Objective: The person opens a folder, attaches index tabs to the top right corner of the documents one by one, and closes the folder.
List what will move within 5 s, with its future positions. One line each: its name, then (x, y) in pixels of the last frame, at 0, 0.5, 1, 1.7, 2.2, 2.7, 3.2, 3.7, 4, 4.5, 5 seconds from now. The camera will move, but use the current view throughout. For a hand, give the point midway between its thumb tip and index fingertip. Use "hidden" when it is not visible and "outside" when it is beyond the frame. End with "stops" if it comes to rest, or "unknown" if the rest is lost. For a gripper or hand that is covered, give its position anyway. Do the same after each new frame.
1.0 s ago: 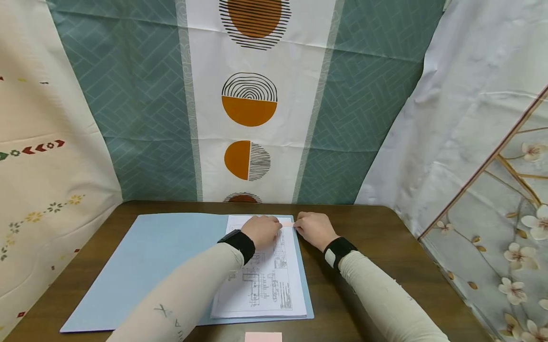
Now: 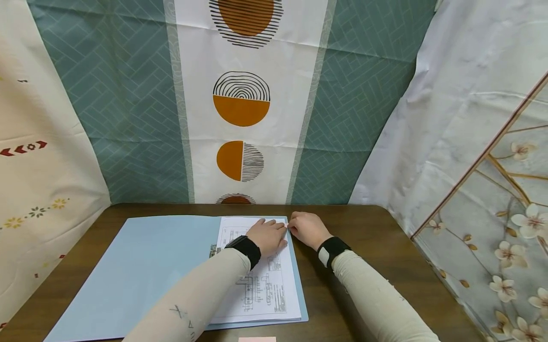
white technical drawing sheet: (260, 272) (260, 272) (260, 272) (260, 272) (260, 272) (260, 272) (260, 272) (260, 272) (254, 265) stops
left hand: (283, 237) (279, 234) (279, 235) (273, 239) (272, 261) (276, 291) (275, 312) (274, 314) (274, 313) (270, 303) (274, 297)
right hand: (287, 229) (287, 228) (287, 228) (286, 232) (288, 248) (291, 273) (294, 300) (297, 310) stops

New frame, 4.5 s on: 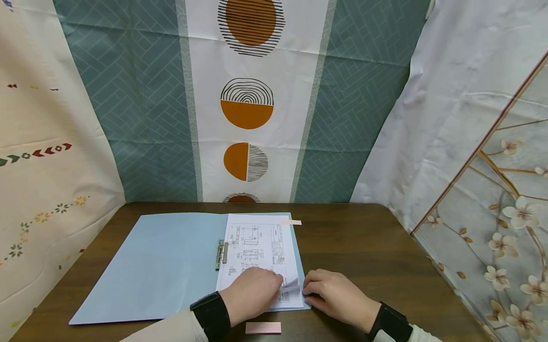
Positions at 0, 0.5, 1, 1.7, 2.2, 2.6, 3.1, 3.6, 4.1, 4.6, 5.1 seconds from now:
pink index tab: (291, 222) (291, 222) (291, 222) (292, 221) (255, 205) (223, 192) (178, 215) (172, 221) (169, 223) (174, 220) (174, 220)
white technical drawing sheet: (259, 256) (259, 253) (260, 250) (261, 245) (257, 251) (233, 247) (207, 256) (204, 258) (200, 259) (196, 258) (193, 258)
left hand: (275, 292) (278, 286) (274, 276) (273, 275) (243, 267) (209, 278) (188, 286) (179, 287) (180, 290) (184, 290) (186, 286)

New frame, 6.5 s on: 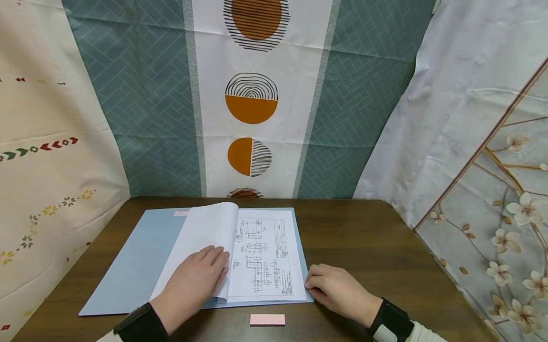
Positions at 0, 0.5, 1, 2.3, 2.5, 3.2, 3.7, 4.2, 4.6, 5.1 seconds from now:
pink index tab pad: (267, 320) (267, 320) (267, 320) (271, 320) (271, 320) (272, 323) (272, 318) (270, 317) (270, 300) (267, 273)
left hand: (223, 267) (238, 275) (257, 301) (257, 326) (257, 325) (258, 322) (259, 322) (260, 322) (260, 305) (257, 280)

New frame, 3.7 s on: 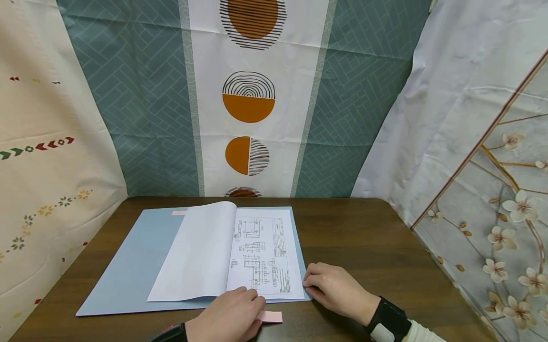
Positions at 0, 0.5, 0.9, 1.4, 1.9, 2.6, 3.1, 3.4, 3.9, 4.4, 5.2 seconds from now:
pink index tab pad: (270, 316) (268, 316) (268, 299) (265, 272) (266, 264) (264, 262) (264, 263) (264, 265) (265, 268) (266, 272) (270, 277)
left hand: (257, 321) (258, 321) (258, 304) (255, 279) (257, 271) (258, 268) (258, 271) (259, 273) (259, 275) (261, 278) (261, 284)
right hand: (303, 292) (302, 292) (303, 291) (298, 276) (282, 270) (273, 268) stops

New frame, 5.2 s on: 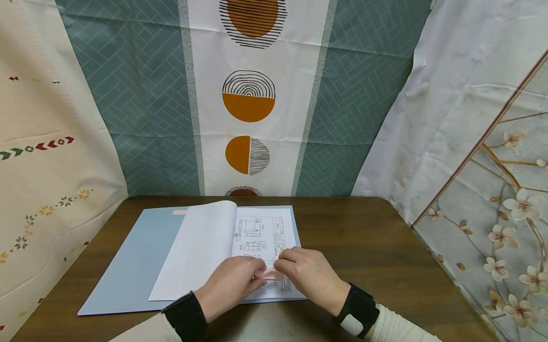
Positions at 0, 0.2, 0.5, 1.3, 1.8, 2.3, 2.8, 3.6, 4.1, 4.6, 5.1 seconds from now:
pink index tab pad: (271, 276) (271, 278) (271, 280) (268, 279) (268, 287) (269, 305) (270, 313) (272, 314) (267, 315) stops
pink index tab: (271, 271) (270, 271) (272, 268) hidden hidden hidden hidden hidden hidden (288, 237) (293, 218)
left hand: (262, 284) (263, 285) (263, 286) (259, 284) (259, 293) (260, 312) (259, 319) (261, 316) (254, 280) (251, 273) (253, 274)
right hand: (275, 270) (276, 269) (277, 268) (281, 268) (287, 267) (290, 266) (289, 267) (290, 267) (291, 261) (294, 241) (298, 219)

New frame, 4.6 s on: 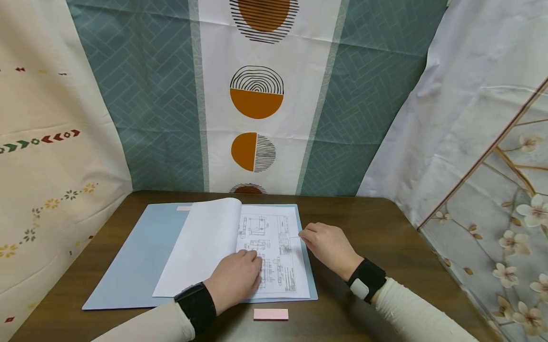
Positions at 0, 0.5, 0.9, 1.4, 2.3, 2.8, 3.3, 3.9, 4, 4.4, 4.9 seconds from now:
pink index tab: (294, 237) (299, 218) (297, 211) (293, 209) (292, 211) stops
left hand: (256, 272) (258, 273) (258, 272) (259, 273) (259, 274) (259, 274) (260, 274) (258, 273) (259, 269) (283, 239) (292, 232)
right hand: (300, 241) (303, 219) (302, 212) (299, 208) (299, 212) (298, 213) (298, 216) stops

